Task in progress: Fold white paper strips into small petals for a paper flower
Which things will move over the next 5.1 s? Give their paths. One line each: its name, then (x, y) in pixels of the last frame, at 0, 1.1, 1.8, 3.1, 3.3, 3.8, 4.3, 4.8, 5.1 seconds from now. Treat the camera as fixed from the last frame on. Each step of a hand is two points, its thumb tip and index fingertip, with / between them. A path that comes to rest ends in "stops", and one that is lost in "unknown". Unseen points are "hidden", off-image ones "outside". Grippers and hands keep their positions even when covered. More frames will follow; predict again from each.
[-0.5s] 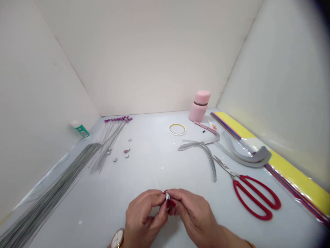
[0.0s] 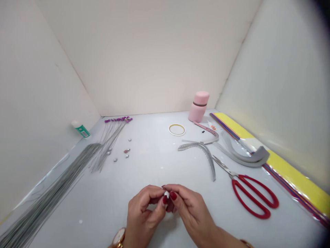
small folded silver-white paper piece: (167, 194) (167, 192) (168, 195) (168, 189) (168, 189) (168, 188) (169, 186) (165, 184) (168, 187)
left hand: (165, 198)/(169, 198) (163, 198)/(169, 195) (165, 200)/(169, 200) (164, 196)/(172, 191) (164, 196)/(171, 193) (163, 192)/(170, 189) (163, 192)/(170, 188) (164, 198)/(171, 187) (163, 193)/(169, 188)
right hand: (171, 193)/(162, 193) (172, 195)/(162, 195) (172, 198)/(163, 198) (174, 193)/(165, 188) (175, 194)/(164, 190) (173, 188)/(165, 187) (171, 186)/(165, 189) (173, 192)/(166, 185) (173, 192)/(167, 185)

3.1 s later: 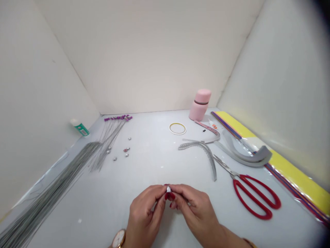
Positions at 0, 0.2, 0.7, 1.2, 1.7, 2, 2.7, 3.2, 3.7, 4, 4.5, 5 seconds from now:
left hand: (164, 197)/(172, 192) (165, 196)/(171, 194) (164, 192)/(170, 189) (163, 192)/(170, 189) (164, 198)/(171, 188) (163, 194)/(169, 189) (166, 195)/(171, 198) (165, 194)/(171, 191) (165, 196)/(171, 192) (165, 197)/(170, 199) (165, 195)/(168, 196) (166, 195)/(171, 194)
right hand: (175, 194)/(165, 189) (175, 195)/(165, 191) (173, 189)/(165, 187) (172, 186)/(165, 190) (173, 192)/(167, 185) (174, 193)/(168, 186) (174, 196)/(165, 194) (177, 194)/(166, 188) stops

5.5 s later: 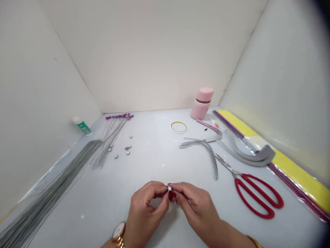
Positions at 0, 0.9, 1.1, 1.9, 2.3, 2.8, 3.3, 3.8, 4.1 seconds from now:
left hand: (166, 194)/(171, 194) (167, 194)/(173, 188) (167, 195)/(174, 189) (167, 192)/(173, 188) (165, 189)/(171, 190) (166, 190)/(172, 186) (166, 192)/(173, 187) (167, 193)/(171, 194) (166, 194)/(170, 197)
right hand: (177, 192)/(167, 189) (177, 190)/(168, 186) (176, 192)/(167, 189) (174, 187)/(166, 189) (171, 188)/(168, 195) (173, 183)/(170, 197) (174, 189)/(168, 187) (174, 191)/(164, 193) (175, 193)/(165, 197)

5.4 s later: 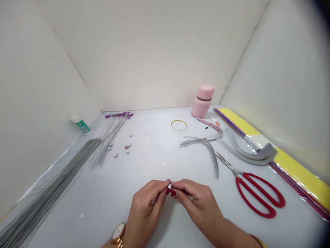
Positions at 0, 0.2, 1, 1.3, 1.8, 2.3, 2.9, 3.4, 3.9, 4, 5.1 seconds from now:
left hand: (165, 192)/(174, 184) (166, 193)/(175, 186) (167, 195)/(175, 193) (166, 192)/(173, 192) (165, 192)/(172, 193) (166, 193)/(172, 191) (166, 194)/(170, 193) (166, 193)/(171, 193) (169, 193)/(173, 191) (168, 193)/(174, 192) (166, 193)/(171, 196)

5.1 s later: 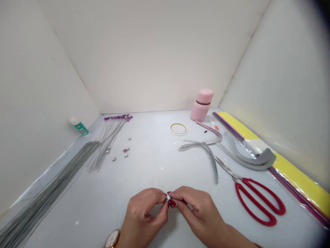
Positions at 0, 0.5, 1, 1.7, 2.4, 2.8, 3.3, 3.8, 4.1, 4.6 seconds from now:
left hand: (164, 200)/(170, 203) (164, 198)/(170, 198) (165, 201)/(173, 197) (164, 200)/(170, 204) (166, 198)/(171, 193) (166, 198)/(171, 195) (167, 200)/(169, 203) (167, 191)/(171, 197) (167, 190)/(169, 198) (152, 176)/(152, 175)
right hand: (176, 200)/(167, 200) (175, 197)/(164, 194) (176, 196)/(168, 197) (175, 198)/(166, 198) (174, 194)/(165, 192) (176, 195)/(168, 196) (172, 195)/(169, 202) (174, 197)/(166, 199) (173, 197)/(166, 200) (171, 190)/(166, 189)

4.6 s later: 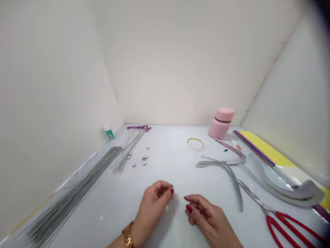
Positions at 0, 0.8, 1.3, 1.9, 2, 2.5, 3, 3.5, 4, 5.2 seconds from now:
bunch of silver-white paper strips: (225, 166) (225, 166) (225, 166) (225, 166) (225, 166) (225, 166) (227, 170) (188, 194) (188, 202) (233, 161)
left hand: (171, 187)/(171, 186) (176, 198)/(183, 195) (178, 194)/(185, 195) (171, 190)/(174, 197) (174, 188)/(176, 190) (179, 193)/(180, 197) (178, 196)/(181, 200) (189, 204)/(194, 196) (187, 203)/(189, 215) (179, 195)/(177, 205)
right hand: (190, 206)/(184, 203) (190, 209)/(186, 216) (191, 209)/(187, 215) (189, 208)/(191, 220) (189, 208)/(191, 220) (199, 197)/(196, 203) (231, 180)/(234, 181) (196, 202)/(191, 207) (188, 214)/(187, 220) (233, 172)/(233, 166)

